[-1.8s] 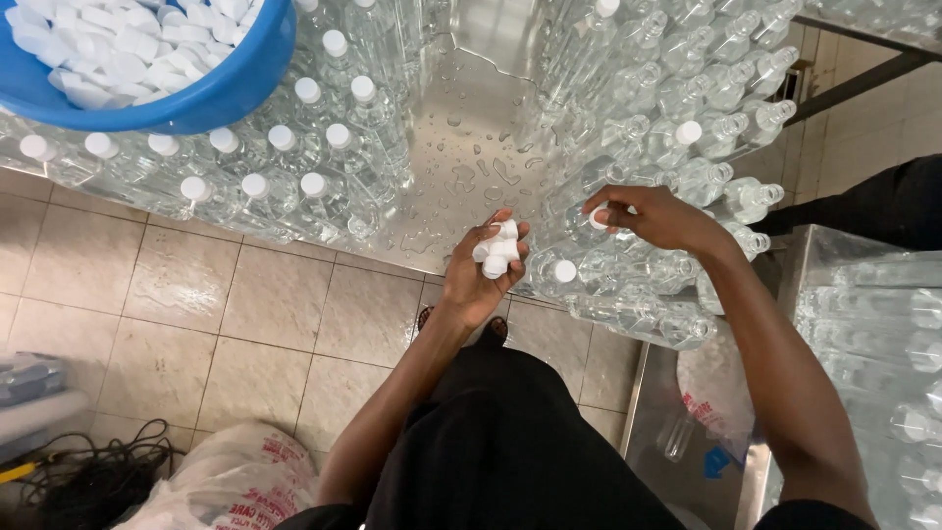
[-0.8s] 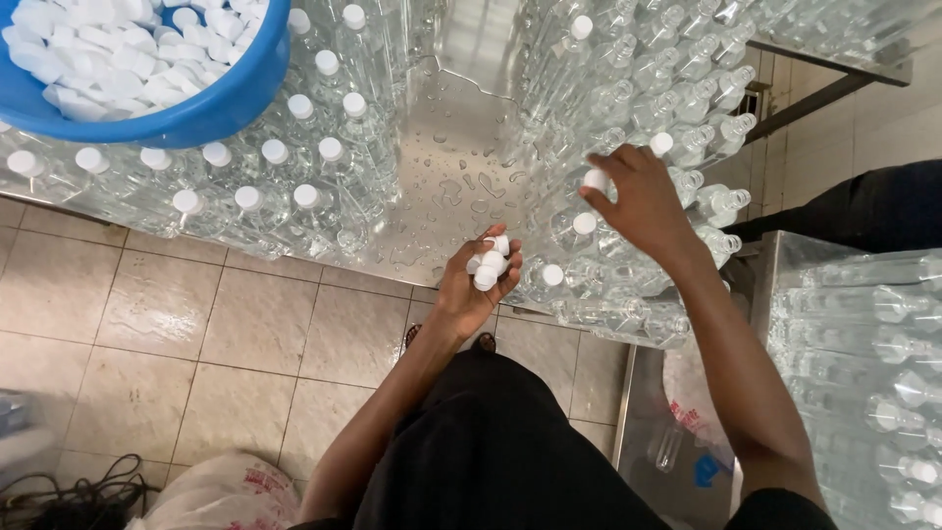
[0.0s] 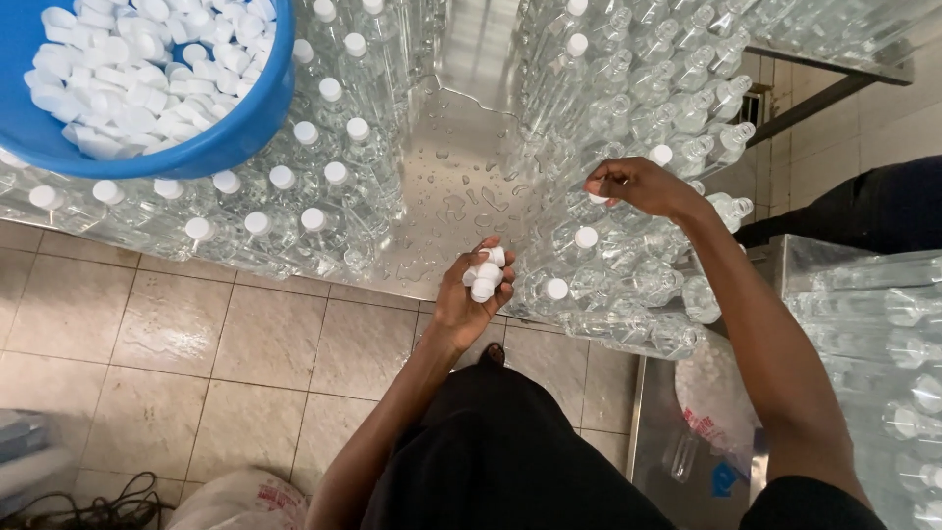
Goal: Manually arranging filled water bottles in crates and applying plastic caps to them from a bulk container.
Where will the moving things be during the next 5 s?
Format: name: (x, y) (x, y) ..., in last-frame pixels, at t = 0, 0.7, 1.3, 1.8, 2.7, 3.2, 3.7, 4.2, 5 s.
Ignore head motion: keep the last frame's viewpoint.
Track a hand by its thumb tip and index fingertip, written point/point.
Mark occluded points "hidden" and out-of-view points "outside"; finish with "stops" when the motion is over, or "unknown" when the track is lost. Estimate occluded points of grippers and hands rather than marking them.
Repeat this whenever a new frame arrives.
handful of white caps: (484, 274) (488, 273) (479, 269) (490, 235) (523, 215) (517, 207) (492, 210) (499, 210) (489, 224)
white bottle cap: hidden hidden hidden hidden hidden (572, 137) (619, 100) stops
left hand: (487, 255)/(497, 241) (487, 245)/(505, 232) (482, 246)/(499, 239) (490, 213)/(501, 205) (525, 188)/(545, 184) (520, 179)/(542, 173) (494, 182)/(514, 178) (499, 174)/(517, 181) (477, 173)/(499, 206)
right hand: (591, 190)/(586, 187) (501, 284)/(489, 261) (603, 169)/(606, 139) (617, 151)/(616, 142) (546, 197)/(540, 178) (576, 140)/(572, 127) (612, 104)/(607, 99) (611, 104)/(607, 94) (608, 66)/(610, 42)

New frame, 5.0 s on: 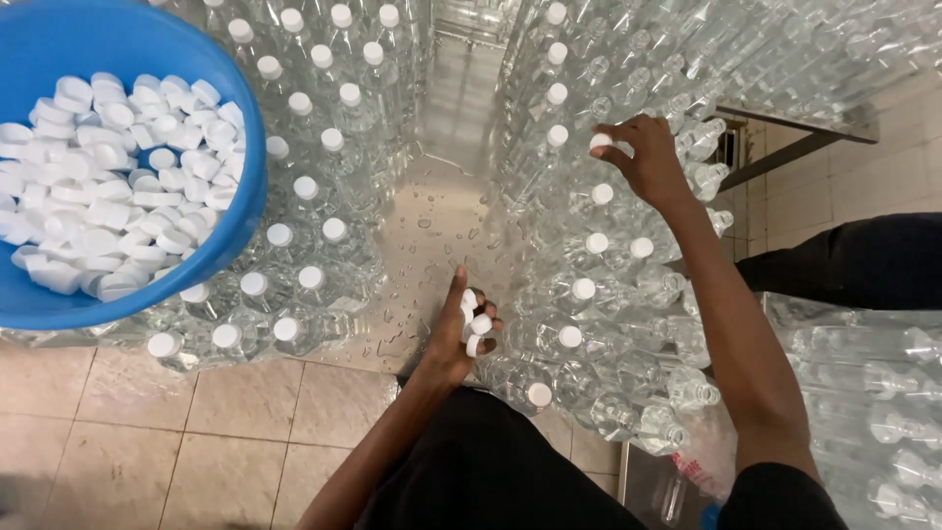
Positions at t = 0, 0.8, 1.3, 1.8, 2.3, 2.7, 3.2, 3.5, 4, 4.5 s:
handful of white caps: (474, 322) (466, 311) (481, 319) (490, 319) (452, 323) (458, 317) (476, 299) (500, 297) (473, 312) (466, 311)
white bottle cap: hidden hidden hidden (534, 241) (608, 103) (602, 111) (605, 107) stops
white bottle cap: hidden hidden hidden hidden hidden hidden (482, 259) (510, 235) (605, 60) (600, 71)
left hand: (461, 270)/(484, 302) (466, 274)/(494, 274) (486, 273)/(500, 292) (496, 270)/(517, 277) (456, 292)/(466, 279) (458, 276)/(469, 268) (479, 263)/(495, 259) (508, 240)/(526, 242) (468, 284)/(473, 285) (462, 290)/(474, 276)
right hand: (591, 157)/(592, 134) (598, 148)/(590, 150) (585, 155)/(582, 139) (537, 247)/(527, 223) (604, 104)/(603, 99) (601, 105)/(595, 108) (573, 137)/(572, 110) (512, 233)/(503, 223) (594, 60)/(599, 62) (592, 60)/(596, 69)

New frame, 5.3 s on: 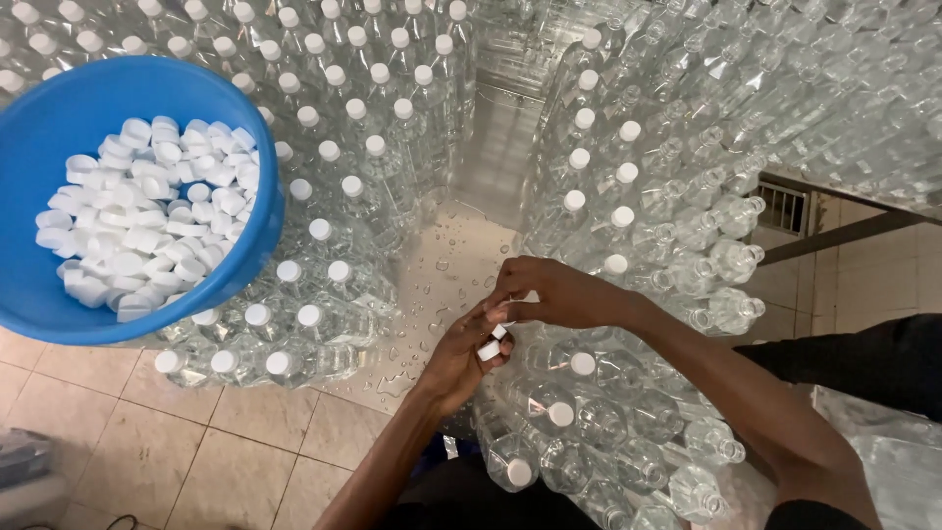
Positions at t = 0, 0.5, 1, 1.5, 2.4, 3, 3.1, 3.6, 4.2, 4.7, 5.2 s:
handful of white caps: (492, 343) (465, 345) (426, 355) (444, 341) (463, 312) hidden hidden hidden hidden hidden hidden
white bottle cap: hidden (572, 154) (633, 89) (628, 96) stops
white bottle cap: hidden hidden hidden hidden (608, 65) (626, 60) (628, 64) hidden hidden hidden (562, 95)
white bottle cap: hidden hidden hidden hidden hidden (400, 381) (399, 385) (427, 368) (564, 465) (577, 460) (587, 457)
left hand: (495, 314)/(513, 296) (466, 313)/(484, 313) (429, 342)/(438, 320) (447, 327)/(451, 322) (461, 276)/(484, 290) (391, 366)/(403, 345) (392, 369)/(404, 350) (425, 367)/(431, 348) (509, 456)/(524, 391) (326, 399)/(345, 374) (188, 192)/(208, 165)
right hand: (498, 321)/(491, 311) (566, 174)/(566, 147) (610, 84)/(622, 89) (622, 88)/(624, 94) (591, 92)/(599, 67) (625, 54)/(625, 56) (629, 57)/(627, 59) (592, 155)/(590, 140) (542, 480)/(549, 437) (566, 472)/(566, 447) (588, 451)/(579, 440)

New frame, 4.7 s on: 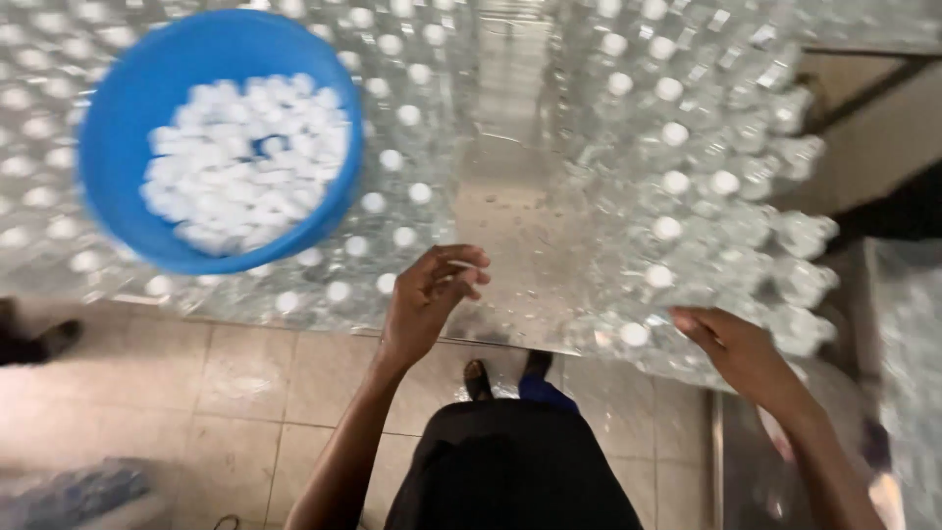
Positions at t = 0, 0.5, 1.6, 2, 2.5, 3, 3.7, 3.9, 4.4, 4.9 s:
white bottle cap: (684, 319) (685, 324) (664, 330) stops
handful of white caps: hidden hidden (222, 81) (307, 95) (560, 179) (566, 228) (571, 257) (599, 255) (663, 255) (623, 265)
white bottle cap: hidden hidden hidden hidden hidden hidden hidden hidden (714, 252) (709, 232)
left hand: (469, 272)/(476, 252) (270, 143)/(282, 114) (242, 100)/(227, 69) (313, 99)/(302, 67) (566, 191)/(568, 167) (569, 228)/(566, 219) (571, 257)/(570, 246) (602, 257)/(598, 245) (679, 263)/(672, 249) (639, 266)/(641, 255)
right hand: (678, 328)/(669, 312) (688, 316)/(673, 314) (708, 324)/(704, 307) (579, 268)/(573, 247) (577, 196)/(573, 163) (708, 290)/(702, 265) (700, 282)/(693, 279) (701, 280)/(697, 273) (710, 264)/(706, 233) (709, 236)/(704, 224)

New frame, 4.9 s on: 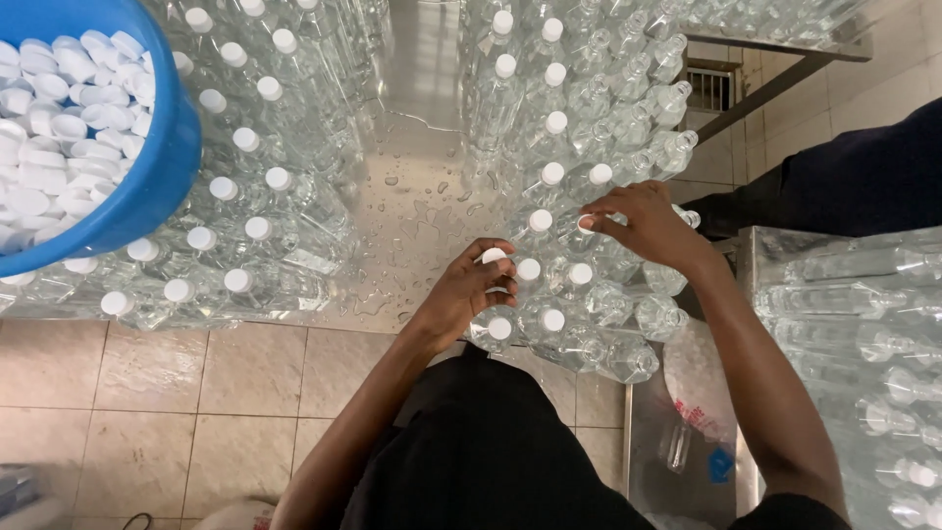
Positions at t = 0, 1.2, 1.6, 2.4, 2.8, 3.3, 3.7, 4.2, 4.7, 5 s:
white bottle cap: hidden (519, 245) (463, 254) (530, 212) (578, 109) (601, 80) stops
clear capped water bottle: (492, 328) (492, 328) (492, 328) (492, 328) (492, 328) (492, 328) (484, 314) (449, 295) (483, 317) (492, 325)
left hand: (507, 261)/(514, 248) (525, 228)/(547, 218) (461, 254)/(477, 223) (538, 210)/(517, 192) (519, 194)/(513, 182) (420, 333)/(405, 292) (496, 344)/(477, 295) (473, 322)/(450, 273) (479, 347)/(489, 292) (485, 360)/(489, 294)
right hand: (587, 226)/(585, 214) (595, 150)/(596, 128) (603, 126)/(595, 121) (586, 161)/(576, 128) (573, 128)/(574, 106) (593, 67)/(600, 81) (596, 70)/(597, 77) (617, 84)/(627, 69) (495, 81)/(504, 56) (496, 87)/(514, 67)

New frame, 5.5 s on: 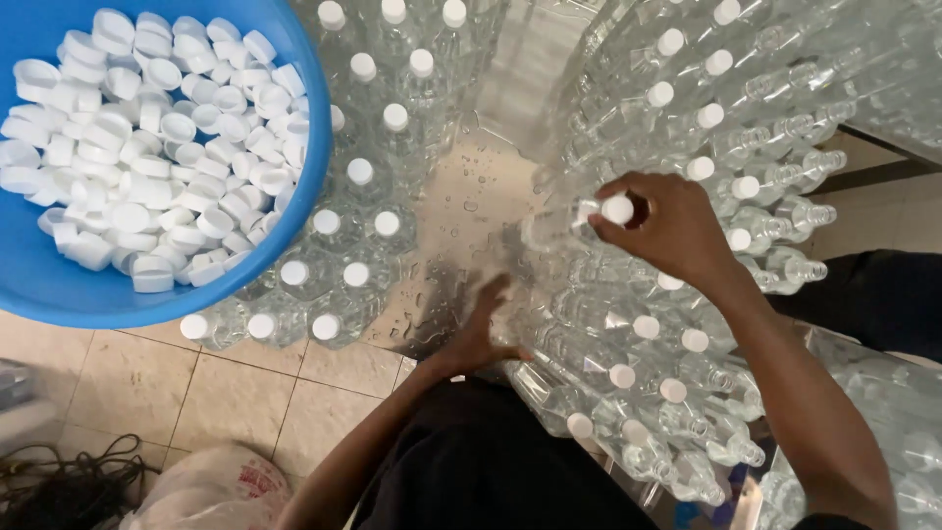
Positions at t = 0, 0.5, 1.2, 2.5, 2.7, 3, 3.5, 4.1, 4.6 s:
clear capped water bottle: (571, 224) (512, 264) (513, 285) (548, 273) (474, 246) (416, 201) (411, 215) stops
clear capped water bottle: (615, 132) (615, 132) (615, 132) (615, 132) (615, 132) (615, 132) (615, 132) (611, 123) (580, 214)
left hand: (530, 376)/(521, 282) (517, 266)/(533, 257) (513, 321)/(523, 283) (539, 311)/(522, 249) (502, 276)/(454, 224) (491, 282)/(461, 232) (490, 236)/(454, 195) (523, 258)/(502, 203) (563, 277)/(558, 168)
right hand: (595, 224)/(603, 202) (583, 200)/(585, 171) (562, 225)/(545, 207) (588, 226)/(591, 236) (498, 220)/(507, 205) (412, 171)/(431, 157) (395, 170)/(423, 171) (637, 81)/(662, 85) (609, 198)/(619, 175)

